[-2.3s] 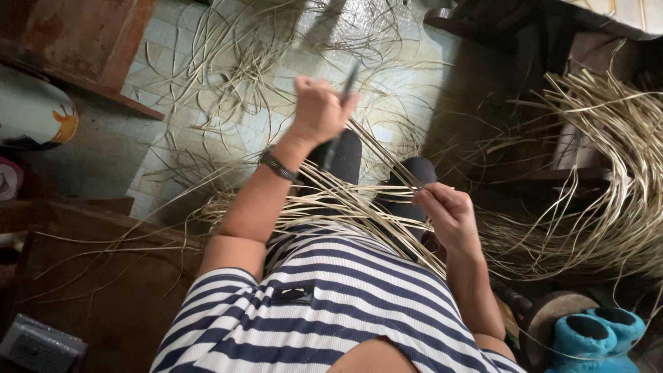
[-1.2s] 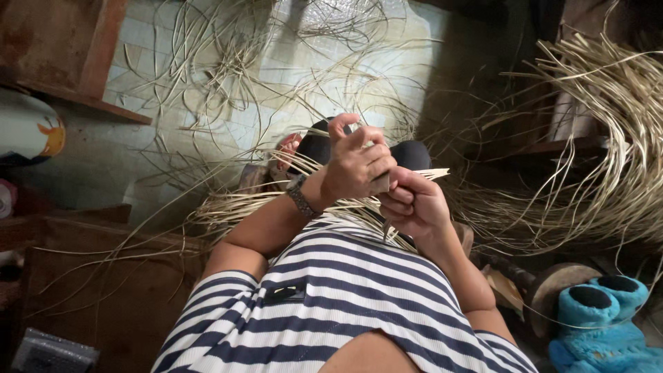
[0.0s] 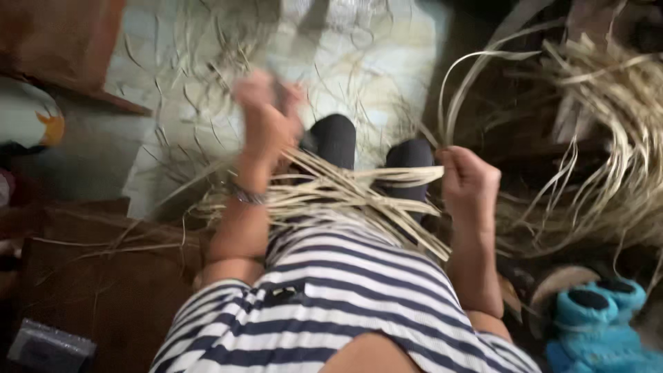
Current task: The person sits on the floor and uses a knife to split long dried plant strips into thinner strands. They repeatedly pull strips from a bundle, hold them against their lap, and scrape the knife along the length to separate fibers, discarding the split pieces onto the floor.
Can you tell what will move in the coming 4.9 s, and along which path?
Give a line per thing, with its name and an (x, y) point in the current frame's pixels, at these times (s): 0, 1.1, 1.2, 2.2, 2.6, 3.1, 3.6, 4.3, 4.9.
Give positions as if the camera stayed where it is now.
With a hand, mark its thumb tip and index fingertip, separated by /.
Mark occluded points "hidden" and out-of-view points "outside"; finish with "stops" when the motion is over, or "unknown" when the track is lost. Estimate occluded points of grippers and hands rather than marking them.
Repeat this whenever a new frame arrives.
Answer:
knife with black handle: (284, 106) (258, 83) (243, 76) (373, 182) (334, 130) (276, 94) (280, 118) (337, 142) (225, 128)
long dried plant strip: (449, 119) (373, 140) (439, 168) (383, 181) (382, 156) (388, 146) (451, 116) (366, 162) (441, 143)
left hand: (292, 80)/(286, 82) (267, 54)/(262, 75) (244, 50)/(242, 74) (395, 172)/(383, 169) (356, 120)/(343, 123) (289, 74)/(265, 77) (274, 100)/(269, 114) (355, 126)/(334, 132) (232, 104)/(208, 96)
right hand: (446, 154)/(439, 155) (456, 193)/(450, 198) (470, 193)/(465, 204) (391, 177)/(386, 188) (414, 180)/(410, 190) (464, 191)/(460, 202) (448, 171)/(440, 163) (393, 186)/(391, 188) (453, 172)/(449, 165)

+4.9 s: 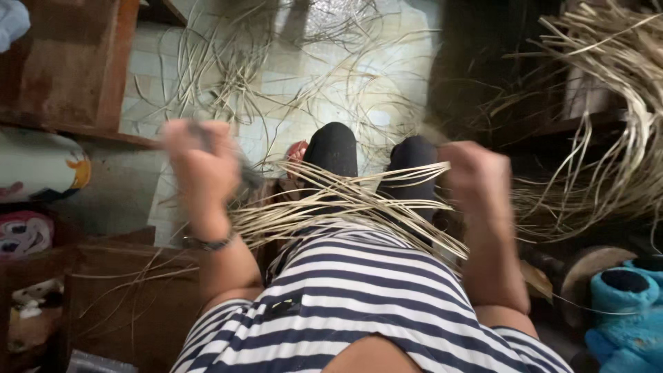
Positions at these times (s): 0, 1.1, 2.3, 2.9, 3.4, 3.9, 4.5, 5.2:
knife with black handle: (219, 153) (293, 183) (348, 157) (350, 158) (291, 100) (176, 106) (371, 162) (365, 177)
long dried plant strip: (433, 137) (336, 157) (368, 158) (374, 165) (393, 133) (494, 109) (386, 160) (382, 174)
left hand: (223, 130)/(198, 126) (286, 156)/(275, 138) (367, 150)/(356, 153) (373, 146)/(360, 151) (301, 80)/(304, 87) (174, 80)/(179, 104) (390, 158)/(379, 160) (387, 165)/(364, 171)
right hand: (450, 163)/(445, 157) (373, 167)/(370, 163) (372, 164)/(373, 176) (386, 169)/(380, 180) (498, 183)/(500, 192) outside (384, 181)/(396, 178) (383, 190)/(384, 191)

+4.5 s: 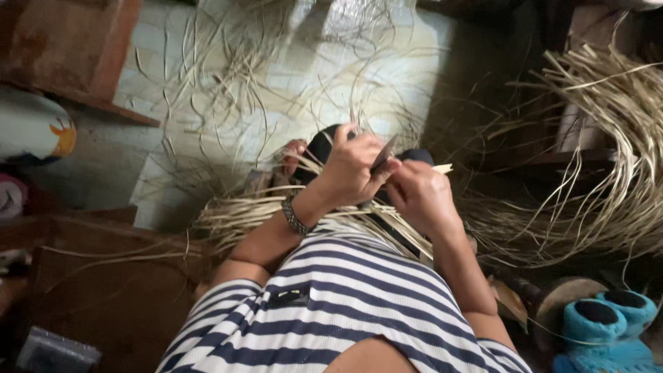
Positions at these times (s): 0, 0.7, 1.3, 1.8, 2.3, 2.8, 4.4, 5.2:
knife with black handle: (378, 166) (369, 180) (294, 108) (320, 130) hidden hidden (289, 142) (80, 185)
long dried plant strip: (392, 166) (386, 180) (462, 179) (480, 108) (395, 142) (400, 134) (547, 58) (280, 209)
left hand: (398, 165)/(385, 165) (393, 171)/(368, 174) (304, 82)/(297, 101) (329, 115)/(314, 120) (395, 150)/(379, 159) (398, 149)/(379, 160) (287, 114)/(303, 128) (3, 199)/(39, 197)
right hand: (386, 186)/(398, 185) (385, 196)/(386, 197) outside/(657, 315) (565, 176)/(549, 164) (386, 167)/(385, 177) (384, 176)/(387, 182) (523, 107)/(511, 101) (473, 228)/(471, 232)

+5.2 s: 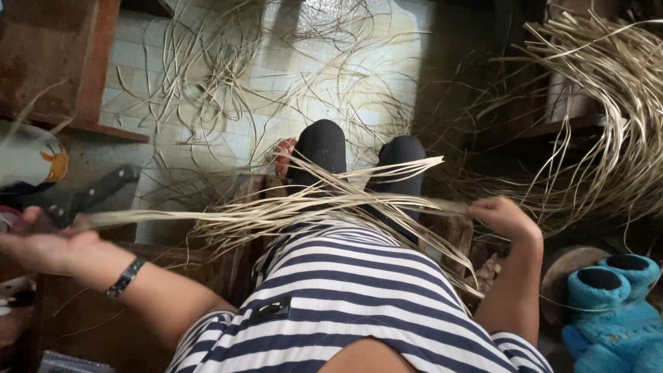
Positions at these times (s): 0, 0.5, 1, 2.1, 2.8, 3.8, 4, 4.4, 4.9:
knife with black handle: (67, 209) (94, 210) hidden (345, 175) (353, 168) (439, 165) (426, 161) (338, 119) (368, 161)
long dried plant strip: (269, 212) (416, 219) hidden hidden hidden hidden hidden hidden hidden
long dried plant strip: hidden hidden hidden (565, 129) (517, 142) (524, 138) (505, 129) (500, 90) (473, 132)
left hand: outside/(28, 225) (49, 198)/(92, 194) (310, 161)/(295, 164) (352, 185)/(322, 197) (362, 176)/(353, 172) (463, 175)/(443, 186) (443, 159)/(441, 177) (345, 96)/(360, 101) (387, 141)/(384, 171)
right hand: (467, 211)/(466, 215) (491, 238)/(498, 225) (344, 204)/(358, 169) (570, 134)/(583, 138) (525, 184)/(525, 174) (534, 149)/(578, 135) (536, 131)/(539, 136) (490, 125)/(483, 131) (389, 159)/(383, 169)

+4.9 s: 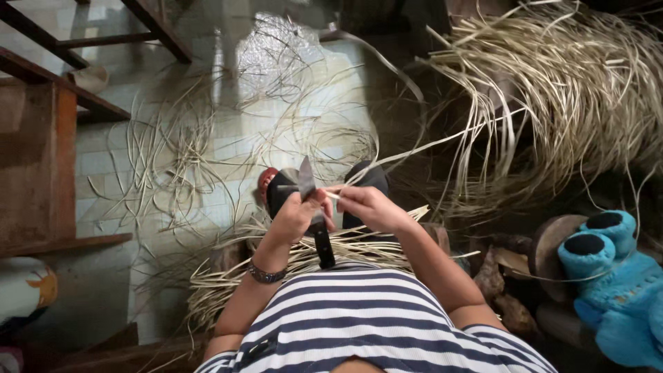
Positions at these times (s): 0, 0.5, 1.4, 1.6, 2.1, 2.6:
knife with black handle: (315, 209) (317, 207) (243, 207) (117, 221) (295, 198) (289, 192)
long dried plant strip: (399, 155) (385, 127) (309, 193) (265, 158) (309, 164) (316, 181)
left hand: (325, 187)/(334, 213) (326, 177)/(344, 189) (211, 167)/(234, 174) (65, 206)/(107, 190) (322, 192)/(317, 187) (305, 173)/(307, 178)
right hand: (336, 201)/(334, 210) (384, 168)/(370, 163) (364, 201)/(362, 200) (392, 171)/(390, 179) (337, 186)/(326, 181) (342, 192)/(333, 186)

